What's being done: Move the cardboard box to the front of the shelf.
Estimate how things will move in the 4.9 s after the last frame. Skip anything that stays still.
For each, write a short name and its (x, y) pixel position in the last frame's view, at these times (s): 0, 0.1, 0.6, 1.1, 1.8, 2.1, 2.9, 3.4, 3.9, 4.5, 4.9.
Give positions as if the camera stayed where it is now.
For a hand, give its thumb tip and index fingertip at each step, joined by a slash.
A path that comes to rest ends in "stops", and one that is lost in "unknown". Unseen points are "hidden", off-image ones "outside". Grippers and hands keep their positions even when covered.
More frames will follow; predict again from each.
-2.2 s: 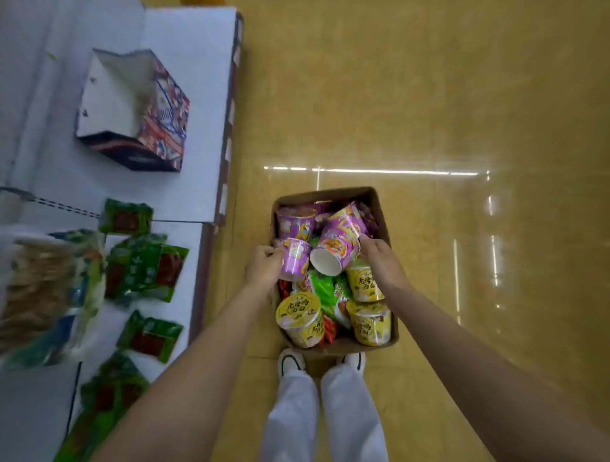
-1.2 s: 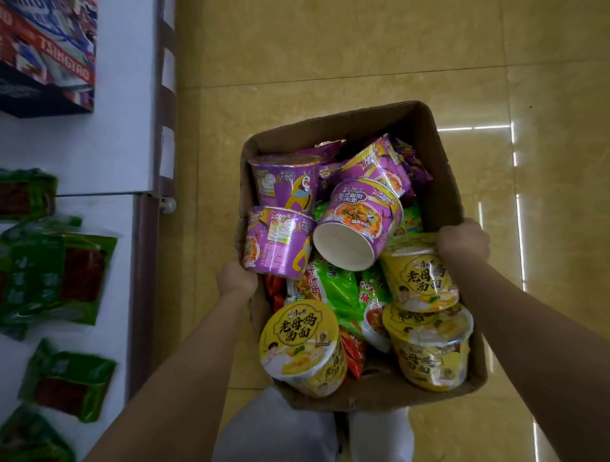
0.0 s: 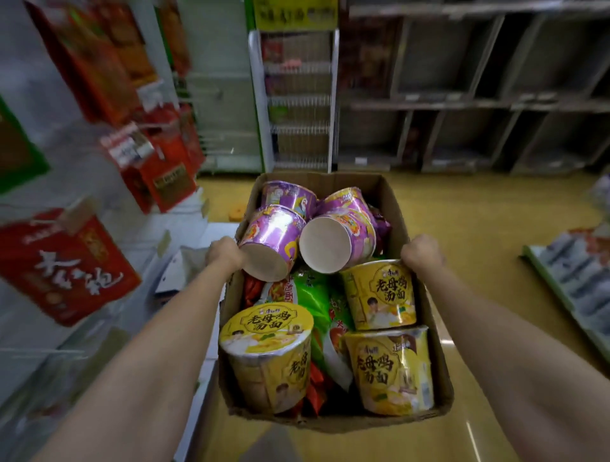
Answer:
open cardboard box: (334, 300) (331, 287) (312, 225) (335, 184) (354, 142) (365, 137) (387, 112) (413, 105) (420, 105) (409, 142) (402, 166)
left hand: (238, 254)/(232, 252) (235, 238)/(230, 237) (248, 190)/(245, 191) (282, 166)/(279, 167) (319, 127)/(315, 130) (332, 124)/(328, 126) (358, 105)/(356, 107) (384, 100)/(381, 102) (394, 103)/(390, 105) (385, 142)/(382, 144) (379, 166)/(377, 169)
right hand: (411, 248)/(411, 253) (411, 233)/(411, 238) (386, 191)/(388, 197) (389, 160)/(389, 166) (399, 130)/(400, 136) (406, 127)/(407, 132) (423, 102)/(424, 107) (443, 99)/(443, 103) (446, 102)/(446, 106) (432, 144)/(431, 147) (422, 168)/(422, 171)

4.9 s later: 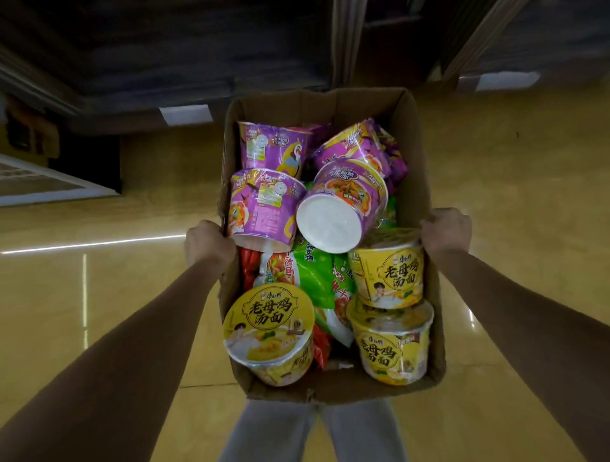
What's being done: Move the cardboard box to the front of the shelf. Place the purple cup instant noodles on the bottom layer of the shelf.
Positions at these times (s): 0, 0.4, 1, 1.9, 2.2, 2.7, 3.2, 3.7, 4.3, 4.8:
open cardboard box: (330, 246) (320, 235) (310, 254) stops
purple instant noodle cup: (266, 211) (266, 211) (261, 211) (187, 227) (35, 282) hidden hidden hidden hidden hidden
purple instant noodle cup: (341, 206) (341, 206) (316, 204) (321, 189) hidden hidden hidden hidden hidden hidden
left hand: (223, 236)/(222, 243) (231, 238)/(231, 243) (270, 212)/(228, 209) (229, 250)/(189, 229) (135, 327)/(71, 238) unknown
right hand: (430, 221)/(427, 225) (401, 217)/(400, 213) (324, 187)/(344, 204) (305, 246)/(357, 150) (332, 326)/(424, 116) unknown

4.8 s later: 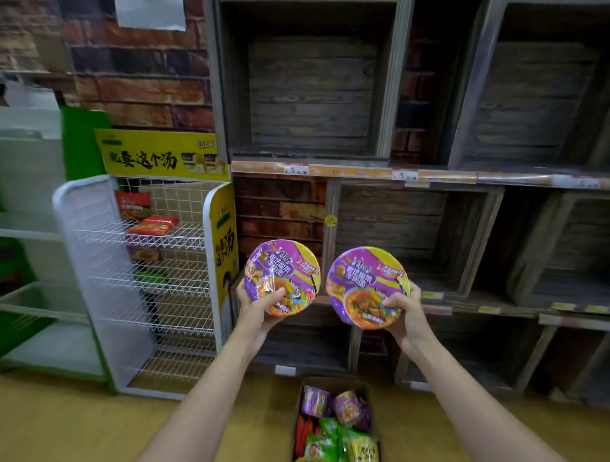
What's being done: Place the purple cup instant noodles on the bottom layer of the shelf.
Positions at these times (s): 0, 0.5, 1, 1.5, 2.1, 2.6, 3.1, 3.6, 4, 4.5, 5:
purple instant noodle cup: (282, 278) (294, 282) (289, 289) (263, 300) (92, 323) (16, 323) (56, 299) (61, 298) (68, 310) (105, 346) (140, 344)
purple instant noodle cup: (368, 287) (371, 286) (362, 280) (319, 283) (162, 294) (83, 291) (104, 278) (100, 279) (97, 295) (132, 338) (163, 342)
left hand: (287, 293)/(261, 274) (299, 302)/(280, 279) (297, 307)/(279, 291) (270, 294)/(259, 305) (93, 321)/(79, 323) (4, 319)/outside (47, 294)/(39, 287) (50, 296)/(46, 291) (57, 310)/(58, 307) (101, 346)/(96, 346) (136, 345)/(135, 347)
right hand: (379, 300)/(390, 278) (375, 292)/(387, 281) (359, 288)/(373, 276) (316, 282)/(329, 278) (159, 298)/(163, 296) (78, 293)/(93, 279) (101, 281)/(119, 266) (98, 284)/(119, 273) (98, 304)/(123, 298) (136, 345)/(152, 343) (161, 343)/(172, 344)

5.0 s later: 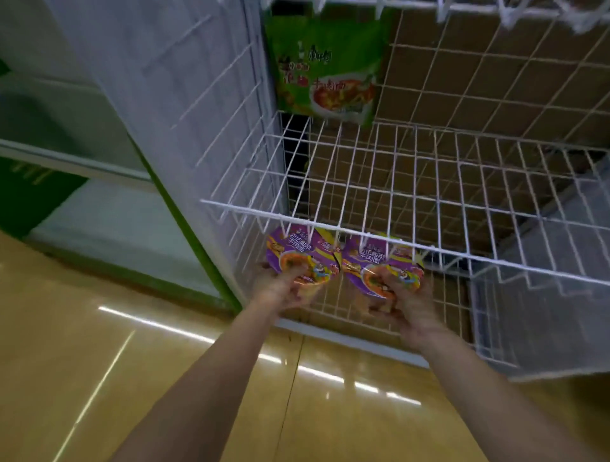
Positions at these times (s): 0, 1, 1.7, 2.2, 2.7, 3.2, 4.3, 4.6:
purple instant noodle cup: (303, 256) (309, 224) (301, 224) stops
purple instant noodle cup: (382, 268) (366, 239) (352, 237) stops
left hand: (308, 269)/(297, 268) (344, 246)/(319, 241) unknown
right hand: (378, 271)/(392, 267) (370, 272)/(380, 272) unknown

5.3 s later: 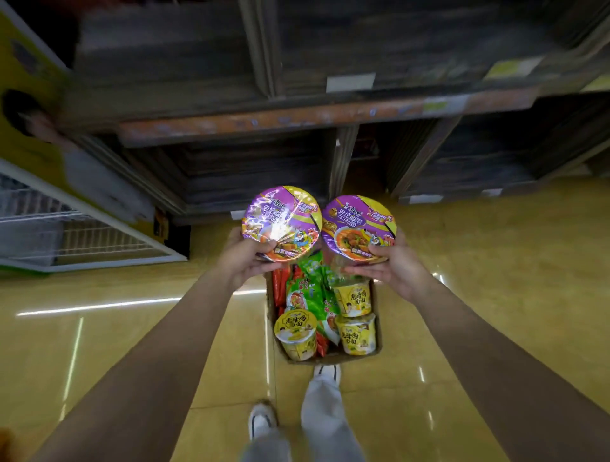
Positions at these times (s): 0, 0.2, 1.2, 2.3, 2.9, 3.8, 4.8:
purple instant noodle cup: (282, 224) (251, 225) hidden hidden outside outside outside
purple instant noodle cup: (358, 230) (354, 228) hidden hidden outside outside (12, 280)
left hand: (277, 247)/(261, 230) (245, 258)/(228, 230) unknown

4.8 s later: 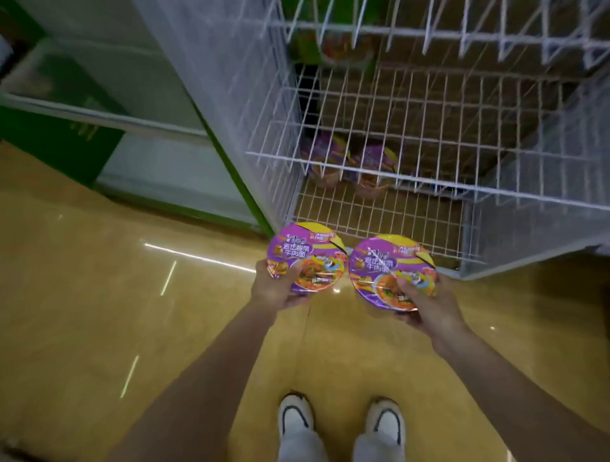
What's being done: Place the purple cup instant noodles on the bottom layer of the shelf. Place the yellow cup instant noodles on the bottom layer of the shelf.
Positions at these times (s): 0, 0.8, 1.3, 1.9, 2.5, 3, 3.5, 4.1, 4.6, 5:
purple instant noodle cup: (307, 257) (319, 199) stops
purple instant noodle cup: (392, 272) (370, 213) stops
left hand: (303, 264)/(284, 261) (324, 206)/(318, 211) (444, 281)/(438, 281) outside outside outside outside outside unknown
right hand: (396, 276)/(415, 270) (365, 232)/(373, 224) (471, 282)/(473, 278) outside outside outside outside outside unknown

